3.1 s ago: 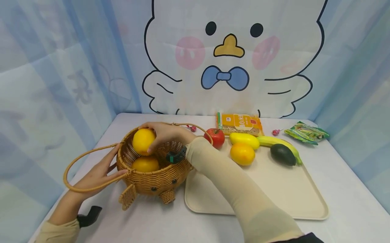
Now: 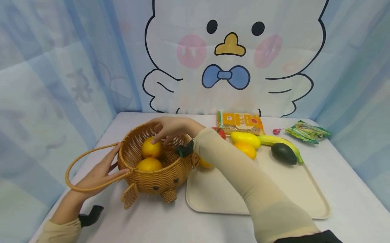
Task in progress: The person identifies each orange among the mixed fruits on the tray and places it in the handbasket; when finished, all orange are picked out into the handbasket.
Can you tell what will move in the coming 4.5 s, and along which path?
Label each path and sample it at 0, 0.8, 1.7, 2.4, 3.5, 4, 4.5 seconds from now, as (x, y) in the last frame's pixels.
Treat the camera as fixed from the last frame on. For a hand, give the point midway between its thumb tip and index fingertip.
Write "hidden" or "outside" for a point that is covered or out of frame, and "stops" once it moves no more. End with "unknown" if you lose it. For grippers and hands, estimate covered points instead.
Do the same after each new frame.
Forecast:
right hand: (151, 134) (155, 127) (158, 124) (173, 116) (230, 128) (241, 129) (254, 128)

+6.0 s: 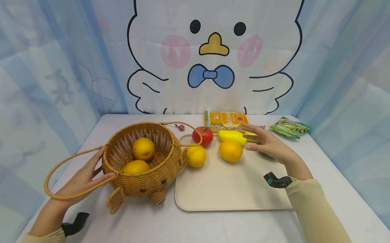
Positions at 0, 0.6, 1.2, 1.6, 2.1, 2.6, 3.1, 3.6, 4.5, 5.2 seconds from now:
orange: (230, 151) (230, 151) (230, 151) (230, 151) (230, 151) (229, 153) (229, 153) (230, 153) (229, 152) (230, 142)
right hand: (243, 135) (239, 132) (235, 134) (234, 137) (233, 140) (228, 149) (228, 150) (229, 150) (228, 150) (229, 140)

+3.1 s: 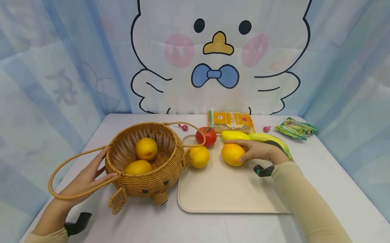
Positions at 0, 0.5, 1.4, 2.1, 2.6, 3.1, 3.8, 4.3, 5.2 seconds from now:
orange: (233, 155) (233, 154) (233, 154) (234, 143) (226, 139) (223, 137) (217, 134) (219, 134) (212, 131)
right hand: (232, 151) (232, 151) (231, 151) (233, 141) (226, 137) (222, 134) (217, 131) (219, 131) (212, 128)

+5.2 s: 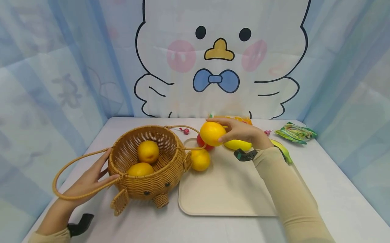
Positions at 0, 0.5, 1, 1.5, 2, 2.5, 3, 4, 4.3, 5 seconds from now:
orange: (213, 134) (207, 132) (201, 131) (191, 126) (183, 126) (176, 126) (171, 127) (160, 131) (155, 135) (149, 143)
right hand: (213, 131) (207, 130) (200, 128) (191, 123) (184, 123) (175, 123) (170, 124) (159, 129) (156, 132) (147, 140)

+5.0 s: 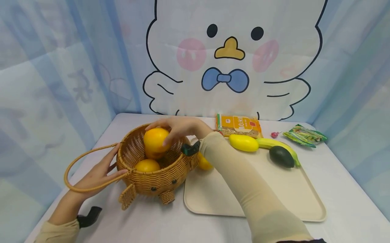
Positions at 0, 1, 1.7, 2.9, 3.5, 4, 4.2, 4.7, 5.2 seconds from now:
orange: (157, 140) (160, 157) (164, 167) stops
right hand: (156, 138) (161, 157) (164, 164) (157, 159) (151, 135) (165, 120) (168, 118) (197, 111) (212, 110)

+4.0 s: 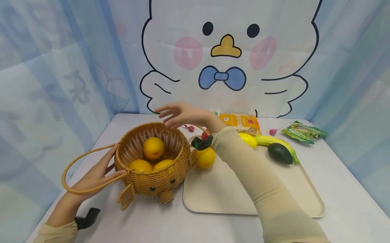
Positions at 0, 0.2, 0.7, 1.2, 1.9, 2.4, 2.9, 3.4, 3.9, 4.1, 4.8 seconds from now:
orange: (205, 158) (205, 158) (205, 158) (205, 158) (205, 158) (205, 158) (205, 158) (208, 157) (210, 157) (211, 157) (232, 149)
right hand: (161, 119) (165, 117) (194, 110) (209, 109) (214, 110) (220, 127) (217, 147) (208, 150) (205, 153) (205, 153) (230, 145)

